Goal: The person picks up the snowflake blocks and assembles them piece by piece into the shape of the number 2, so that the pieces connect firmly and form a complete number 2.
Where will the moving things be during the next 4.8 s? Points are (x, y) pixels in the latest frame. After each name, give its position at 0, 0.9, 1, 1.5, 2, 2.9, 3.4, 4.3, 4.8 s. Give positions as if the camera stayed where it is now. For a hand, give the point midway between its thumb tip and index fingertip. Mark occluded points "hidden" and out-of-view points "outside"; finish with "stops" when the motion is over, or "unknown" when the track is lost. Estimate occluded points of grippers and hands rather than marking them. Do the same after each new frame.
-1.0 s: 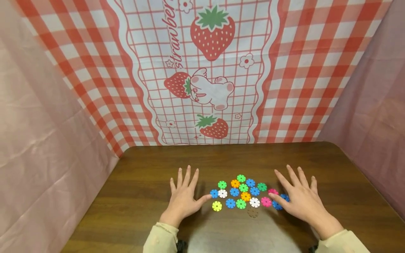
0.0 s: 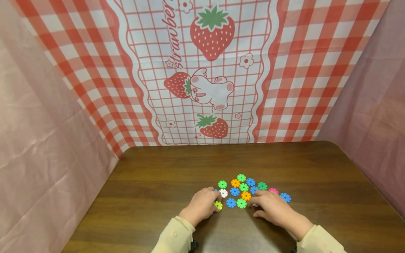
yellow snowflake block: (218, 206) (227, 199) (229, 200) (235, 204) (234, 205) (220, 200) stops
brown snowflake block: (251, 209) (248, 203) (245, 204) (242, 202) (240, 203) (227, 198) (223, 198) stops
left hand: (222, 206) (230, 197) (232, 198) (238, 202) (237, 202) (230, 198) (226, 199) (227, 201) (229, 201)
right hand: (253, 210) (250, 204) (249, 202) (247, 201) (245, 202) (236, 196) (234, 202) (239, 194) (238, 196)

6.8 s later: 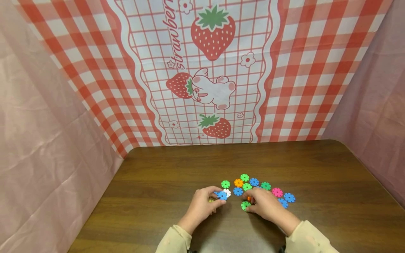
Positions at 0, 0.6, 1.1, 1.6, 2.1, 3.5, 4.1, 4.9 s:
yellow snowflake block: (211, 201) (215, 207) (219, 212) (221, 213) (221, 214) (213, 221) (213, 219) (216, 216)
blue snowflake block: (222, 195) (223, 196) (226, 197) (229, 199) (228, 200) (216, 203) (216, 201) (218, 198)
light green snowflake block: (246, 205) (246, 204) (238, 197) (236, 199) (235, 200) (226, 202) (224, 199) (226, 196)
left hand: (228, 195) (229, 196) (233, 197) (235, 199) (235, 201) (226, 203) (227, 201) (229, 198)
right hand: (247, 204) (248, 201) (243, 196) (242, 199) (240, 199) (229, 191) (232, 190) (237, 190)

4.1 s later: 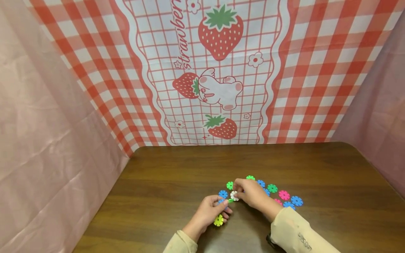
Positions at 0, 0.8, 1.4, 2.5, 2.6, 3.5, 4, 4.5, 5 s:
yellow snowflake block: (218, 221) (221, 218) (224, 220) (218, 226) (218, 226) (220, 229) (221, 224) stops
blue snowflake block: (221, 202) (223, 199) (226, 203) (220, 206) (220, 207) (223, 216) (224, 211) stops
blue snowflake block: (223, 195) (223, 195) (223, 195) (223, 195) (223, 195) (228, 194) (238, 190) (239, 193) (239, 195)
right hand: (237, 192) (243, 192) (245, 196) (234, 191) (232, 191) (233, 191) (241, 188) (245, 194) (245, 195)

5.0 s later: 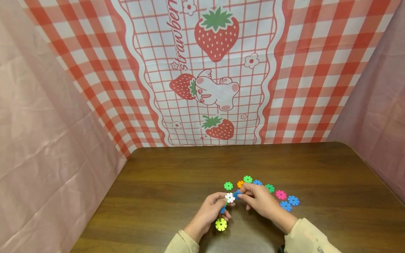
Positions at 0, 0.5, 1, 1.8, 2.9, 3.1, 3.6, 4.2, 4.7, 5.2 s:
yellow snowflake block: (221, 224) (222, 224) (221, 229) (222, 234) (223, 233) (224, 233) (227, 231) (229, 235) (234, 238) (232, 237)
brown snowflake block: (221, 216) (223, 217) (221, 221) (220, 226) (220, 225) (221, 225) (224, 223) (227, 226) (230, 229) (227, 230)
blue snowflake block: (223, 210) (225, 211) (221, 213) (218, 219) (218, 218) (218, 218) (222, 215) (225, 219) (227, 222) (222, 223)
light green snowflake block: (227, 204) (228, 206) (224, 207) hidden hidden hidden hidden hidden hidden (223, 215)
white snowflake block: (230, 197) (232, 200) (229, 201) (222, 202) (221, 201) (222, 200) (224, 198) (229, 201) (229, 203) (223, 204)
light green snowflake block: (228, 186) (228, 186) (228, 186) (228, 186) (233, 187) (235, 188) (242, 193) (244, 198) (242, 198) (236, 196)
left hand: (234, 197) (236, 199) (233, 197) (231, 201) (232, 200) (232, 199) (236, 198) (242, 202) (245, 200) (239, 199)
right hand: (242, 195) (242, 197) (238, 198) (235, 187) (237, 185) (239, 185) (246, 191) (249, 198) (246, 194) (245, 192)

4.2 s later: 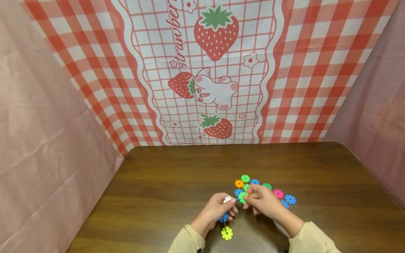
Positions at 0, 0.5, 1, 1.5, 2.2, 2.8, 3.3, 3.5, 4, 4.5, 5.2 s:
yellow snowflake block: (227, 233) (231, 237) (230, 236) (229, 238) (231, 234) (235, 235) (236, 233) (237, 241) (243, 242) stops
brown snowflake block: (225, 225) (228, 228) (225, 229) (224, 230) (224, 227) (229, 228) (231, 227) (231, 234) (235, 238) stops
blue snowflake block: (223, 218) (225, 221) (220, 221) (218, 222) (219, 220) (223, 221) (224, 220) (225, 227) (228, 233) stops
light green snowflake block: hidden hidden (221, 214) (221, 214) (221, 213) (224, 213) (225, 217) (225, 218) (225, 224) stops
white snowflake block: (227, 200) (227, 202) (221, 202) (220, 205) (222, 207) (226, 207) (227, 208) (227, 211) (224, 215) stops
light green snowflake block: (242, 197) (240, 197) (234, 195) (231, 196) (229, 194) (234, 194) (235, 197) (235, 199) (231, 202) (227, 201) (226, 200)
left hand: (240, 201) (243, 199) (237, 198) (234, 193) (231, 190) (237, 191) (239, 193) (238, 195) (238, 197) stops
right hand: (247, 197) (244, 193) (243, 191) (243, 194) (245, 190) (246, 194) (244, 196) (244, 197) (242, 197) (244, 186) (241, 185)

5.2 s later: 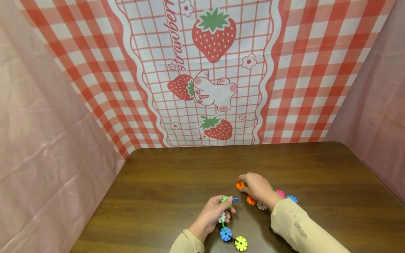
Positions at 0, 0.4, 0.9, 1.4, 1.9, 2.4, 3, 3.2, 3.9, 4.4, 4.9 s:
orange snowflake block: (240, 185) (243, 187) (246, 195) (246, 198) (245, 200) (242, 200) stops
right hand: (242, 186) (245, 186) (250, 190) (251, 194) (250, 196) (251, 194) (253, 198) (253, 199) (254, 200) (254, 195) (254, 194)

